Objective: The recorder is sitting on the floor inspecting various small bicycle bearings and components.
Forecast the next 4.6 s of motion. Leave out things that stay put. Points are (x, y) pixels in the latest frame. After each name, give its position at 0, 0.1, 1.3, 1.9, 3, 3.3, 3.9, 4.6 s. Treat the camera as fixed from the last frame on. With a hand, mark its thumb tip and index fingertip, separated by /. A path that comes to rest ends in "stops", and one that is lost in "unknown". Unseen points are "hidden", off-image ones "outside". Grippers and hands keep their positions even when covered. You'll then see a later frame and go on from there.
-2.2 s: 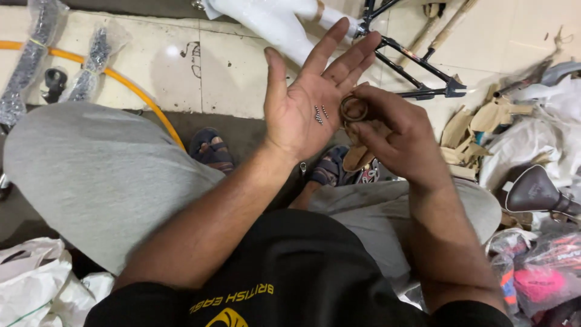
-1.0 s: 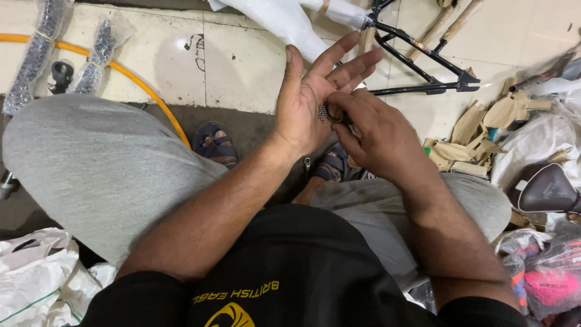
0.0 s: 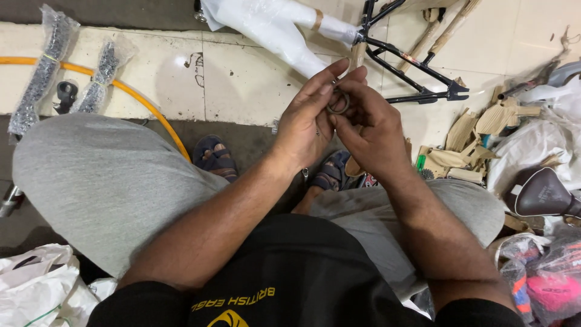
metal bearing race ring: (338, 102) (337, 102) (332, 119) (328, 120) (326, 122) (331, 114) (331, 117) (338, 107)
bunch of small steel bearing balls: (319, 131) (318, 131) (315, 118) stops
left hand: (323, 84)/(346, 63) (325, 85)/(346, 63) (278, 64)/(342, 48) (278, 64)/(341, 49) (281, 65)/(349, 58) (279, 64)/(346, 56) (277, 63)/(343, 52) (292, 67)/(346, 54)
right hand: (334, 117)/(341, 85) (334, 117)/(340, 85) (334, 134)/(331, 105) (329, 135)/(329, 107) (327, 135)/(324, 106) (331, 131)/(330, 100) (332, 129)/(333, 104) (334, 124)/(343, 92)

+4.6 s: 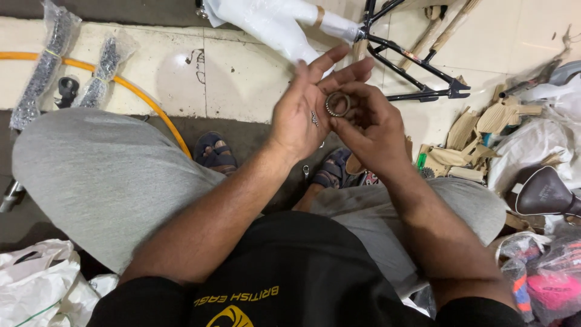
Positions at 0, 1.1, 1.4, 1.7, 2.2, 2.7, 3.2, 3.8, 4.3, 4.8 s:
metal bearing race ring: (338, 104) (334, 115) (331, 115) (327, 116) (328, 114) (325, 117) (323, 118) (322, 122) (342, 94) (340, 93)
left hand: (291, 64)/(345, 51) (279, 58)/(337, 42) (276, 59)/(339, 42) (278, 61)/(340, 44) (277, 60)/(340, 45) (278, 61)/(340, 46) (279, 64)/(341, 50) (288, 66)/(352, 60) (304, 71)/(351, 61) (324, 82)/(347, 60)
right hand: (333, 122)/(342, 90) (335, 135)/(331, 95) (330, 133)/(328, 102) (327, 132)/(326, 101) (330, 132)/(327, 99) (330, 131)/(327, 106) (325, 134)/(324, 105) (327, 137)/(322, 113) (338, 114)/(345, 80) (335, 111)/(346, 78)

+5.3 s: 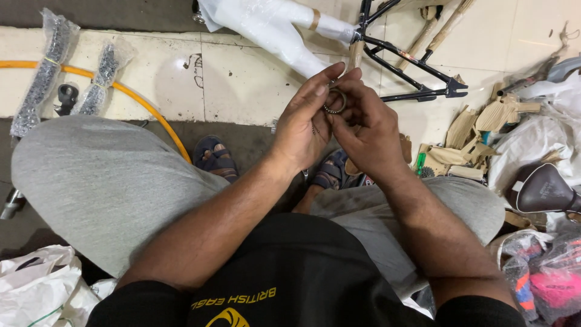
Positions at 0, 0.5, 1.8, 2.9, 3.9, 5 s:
metal bearing race ring: (334, 101) (336, 126) (326, 120) (319, 126) (328, 117) (323, 121)
bunch of small steel bearing balls: (317, 131) (313, 124) (310, 120) hidden hidden hidden
left hand: (320, 85)/(343, 67) (286, 69)/(340, 53) (272, 68)/(335, 50) (282, 72)/(341, 58) (283, 71)/(348, 65) (280, 69)/(341, 57)
right hand: (331, 118)/(338, 85) (346, 141)/(332, 107) (327, 135)/(324, 105) (320, 142)/(319, 113) (332, 137)/(328, 94) (323, 135)/(322, 112)

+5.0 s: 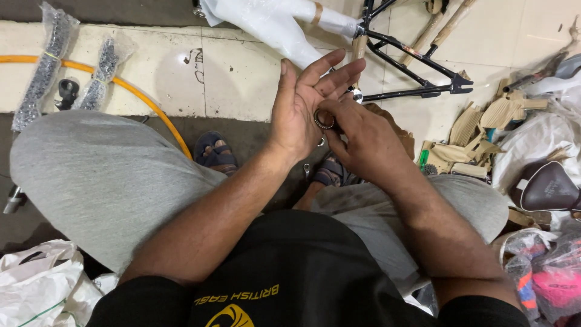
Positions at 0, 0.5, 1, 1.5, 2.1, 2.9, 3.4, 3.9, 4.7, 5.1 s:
metal bearing race ring: (324, 118) (342, 98) (338, 99) (310, 61) (309, 50) (316, 41) (323, 55) (327, 56) stops
small clear packet of bearing balls: hidden hidden hidden hidden hidden hidden (373, 87) (336, 96) (327, 90) (329, 90)
left hand: (281, 66)/(343, 53) (324, 88)/(348, 72) (308, 78)/(347, 71) (261, 47)/(318, 37) (260, 34)/(317, 30) (259, 28)/(324, 20) (262, 39)/(329, 19) (268, 44)/(335, 25) stops
right hand: (324, 132)/(323, 109) (336, 114)/(347, 82) (334, 114)/(343, 85) (355, 80)/(359, 67) (233, 76)/(241, 62) (295, 79)/(301, 70) (379, 78)/(378, 74) (346, 90)/(342, 78) (330, 101)/(332, 80) (329, 103)/(333, 84)

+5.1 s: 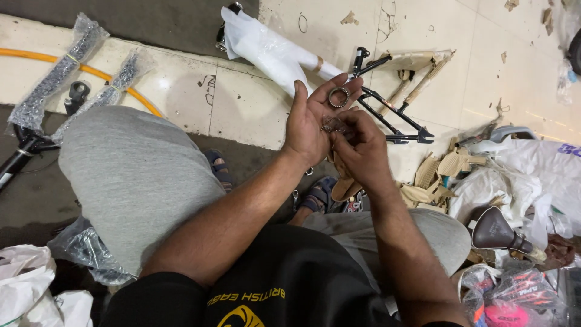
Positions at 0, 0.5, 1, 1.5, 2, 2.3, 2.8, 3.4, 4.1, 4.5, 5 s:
metal bearing race ring: (339, 97) (338, 97) (338, 95) (328, 92) (326, 90) (325, 95) (331, 97) (344, 129) (355, 147) (344, 150) (342, 149)
small clear packet of bearing balls: (334, 124) (335, 125) (350, 125) (356, 130) hidden hidden hidden hidden hidden hidden hidden
bunch of small steel bearing balls: hidden (323, 127) (323, 125) (314, 122) (312, 122) (311, 126) (315, 128) (324, 152) stops
left hand: (293, 83)/(346, 77) (294, 83)/(345, 78) (290, 81)/(345, 74) (282, 80)/(335, 70) (277, 81)/(331, 73) (277, 85)/(329, 79) (283, 87)/(335, 81) (305, 107)/(354, 112) (300, 107)/(355, 110) (299, 107)/(356, 107) (297, 108)/(351, 106)
right hand: (333, 135)/(338, 120) (332, 134)/(334, 124) (350, 131)/(353, 123) (361, 126)/(359, 122) (313, 137)/(319, 136) (294, 105)/(321, 99) (292, 108)/(308, 106) (351, 152)/(365, 117) (355, 163)/(359, 133) (346, 161)/(346, 136) (344, 163)/(343, 133)

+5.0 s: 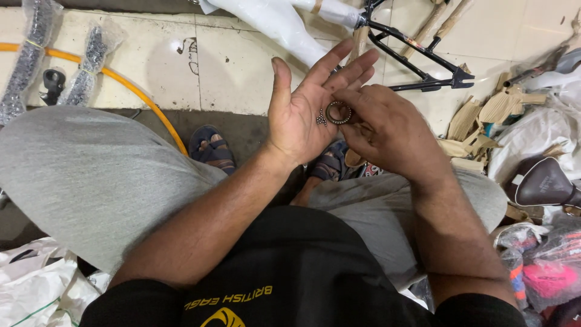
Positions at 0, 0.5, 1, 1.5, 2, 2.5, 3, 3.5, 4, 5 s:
metal bearing race ring: (339, 112) (335, 112) (332, 114) (331, 113) (327, 115) (325, 117) (340, 95) (337, 95) (337, 102) (333, 112)
left hand: (269, 65)/(349, 48) (266, 64)/(344, 47) (261, 62)/(339, 43) (254, 60)/(334, 37) (253, 61)/(331, 36) (262, 59)/(339, 40) (305, 70)/(344, 52) (319, 79)/(345, 57) (302, 70)/(344, 52) (271, 63)/(342, 41)
right hand: (343, 129)/(338, 91) (336, 130)/(334, 96) (332, 127)/(333, 101) (330, 126)/(334, 100) (327, 129)/(330, 107) (327, 132)/(327, 105) (335, 113)/(346, 79) (330, 112)/(346, 79) (336, 121)/(340, 85) (332, 128)/(329, 99)

